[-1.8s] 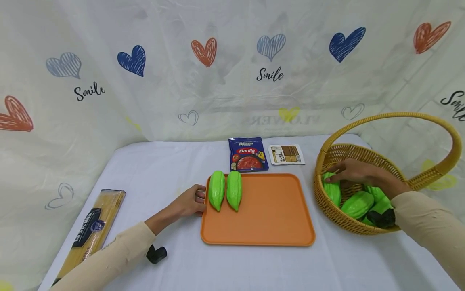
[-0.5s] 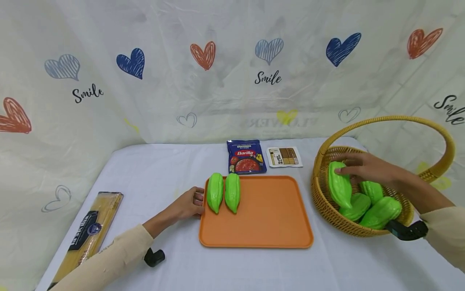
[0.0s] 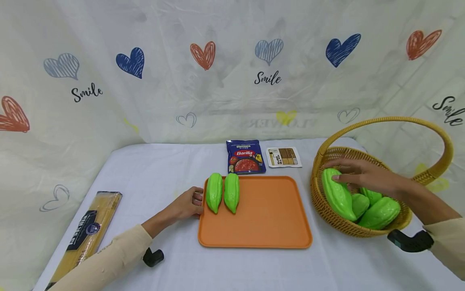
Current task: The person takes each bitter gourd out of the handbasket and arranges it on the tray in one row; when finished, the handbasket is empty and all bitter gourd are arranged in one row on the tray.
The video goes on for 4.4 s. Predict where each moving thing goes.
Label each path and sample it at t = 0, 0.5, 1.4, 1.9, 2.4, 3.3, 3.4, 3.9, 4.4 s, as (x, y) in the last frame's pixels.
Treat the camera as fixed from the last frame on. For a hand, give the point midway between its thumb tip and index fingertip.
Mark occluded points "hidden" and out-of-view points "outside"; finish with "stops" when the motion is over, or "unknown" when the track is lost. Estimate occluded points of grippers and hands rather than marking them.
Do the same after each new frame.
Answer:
green bitter gourd: (338, 194) (329, 200) (297, 201) (286, 199) (273, 197) (255, 196) (253, 195) (248, 193) (245, 192)
right hand: (336, 174) (326, 180) (298, 182) (287, 179) (274, 178) (256, 179) (255, 178) (250, 179) (249, 178)

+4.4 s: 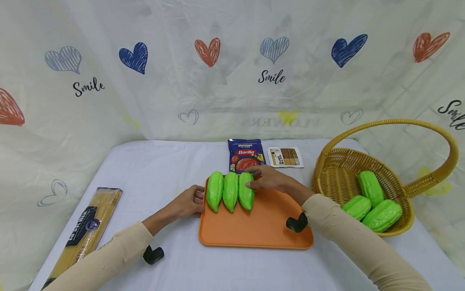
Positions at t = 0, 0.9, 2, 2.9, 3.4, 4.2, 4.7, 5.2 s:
green bitter gourd: (371, 188) (371, 188) (371, 188) (371, 188) (371, 188) (369, 189) (368, 187) (364, 179)
right hand: (250, 178) (257, 175) (319, 196) (363, 168) (363, 167) (358, 167) (360, 175) (360, 166)

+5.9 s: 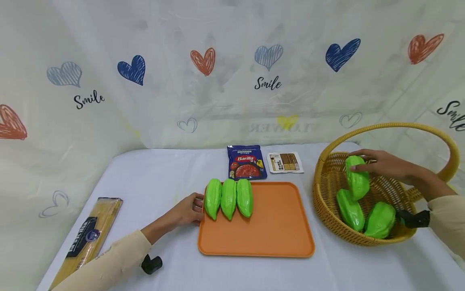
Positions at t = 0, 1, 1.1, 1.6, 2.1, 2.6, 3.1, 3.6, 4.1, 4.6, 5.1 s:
green bitter gourd: (357, 178) (344, 203) (343, 206) (334, 216) (319, 217) (307, 213) (294, 208) (283, 209) (275, 204) (267, 199) (262, 198)
right hand: (357, 162) (341, 183) (340, 186) (331, 194) (318, 195) (307, 192) (294, 190) (284, 191) (277, 187) (270, 183) (266, 181)

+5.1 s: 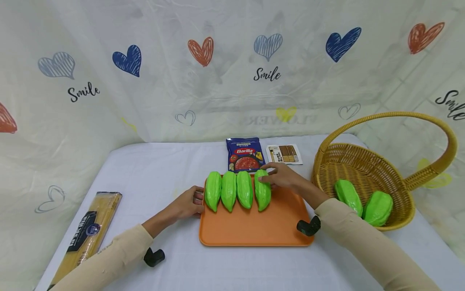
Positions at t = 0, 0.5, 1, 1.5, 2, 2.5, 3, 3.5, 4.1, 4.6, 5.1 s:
right hand: (266, 174) (263, 174) (267, 172) (277, 173) (301, 180) (328, 180) (343, 168) (345, 176) (346, 187) (342, 186) (341, 180)

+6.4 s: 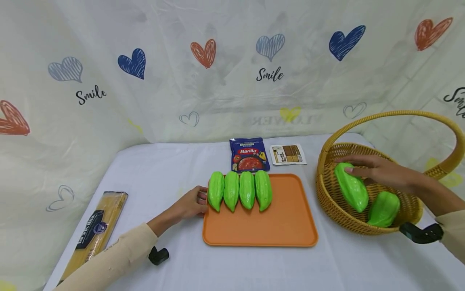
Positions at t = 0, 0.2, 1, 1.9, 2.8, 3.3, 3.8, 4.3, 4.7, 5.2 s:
green bitter gourd: (352, 187) (350, 187) (337, 197) (310, 197) (288, 195) (282, 194) (278, 192) stops
right hand: (349, 166) (349, 166) (337, 179) (311, 180) (289, 179) (284, 179) (279, 177) (281, 175) (286, 172) (302, 178)

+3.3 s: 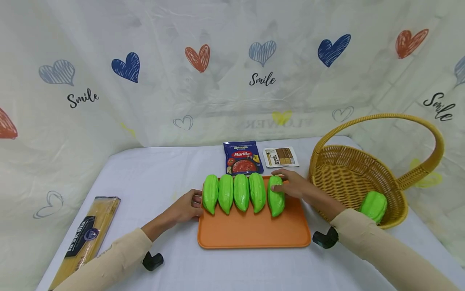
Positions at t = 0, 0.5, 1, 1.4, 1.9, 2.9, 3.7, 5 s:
green bitter gourd: (373, 207) (373, 207) (373, 207) (373, 207) (373, 207) (373, 207) (368, 206) (340, 201)
right hand: (277, 180) (273, 178) (275, 177) (279, 173) (295, 179) (350, 174) (357, 178) (337, 190)

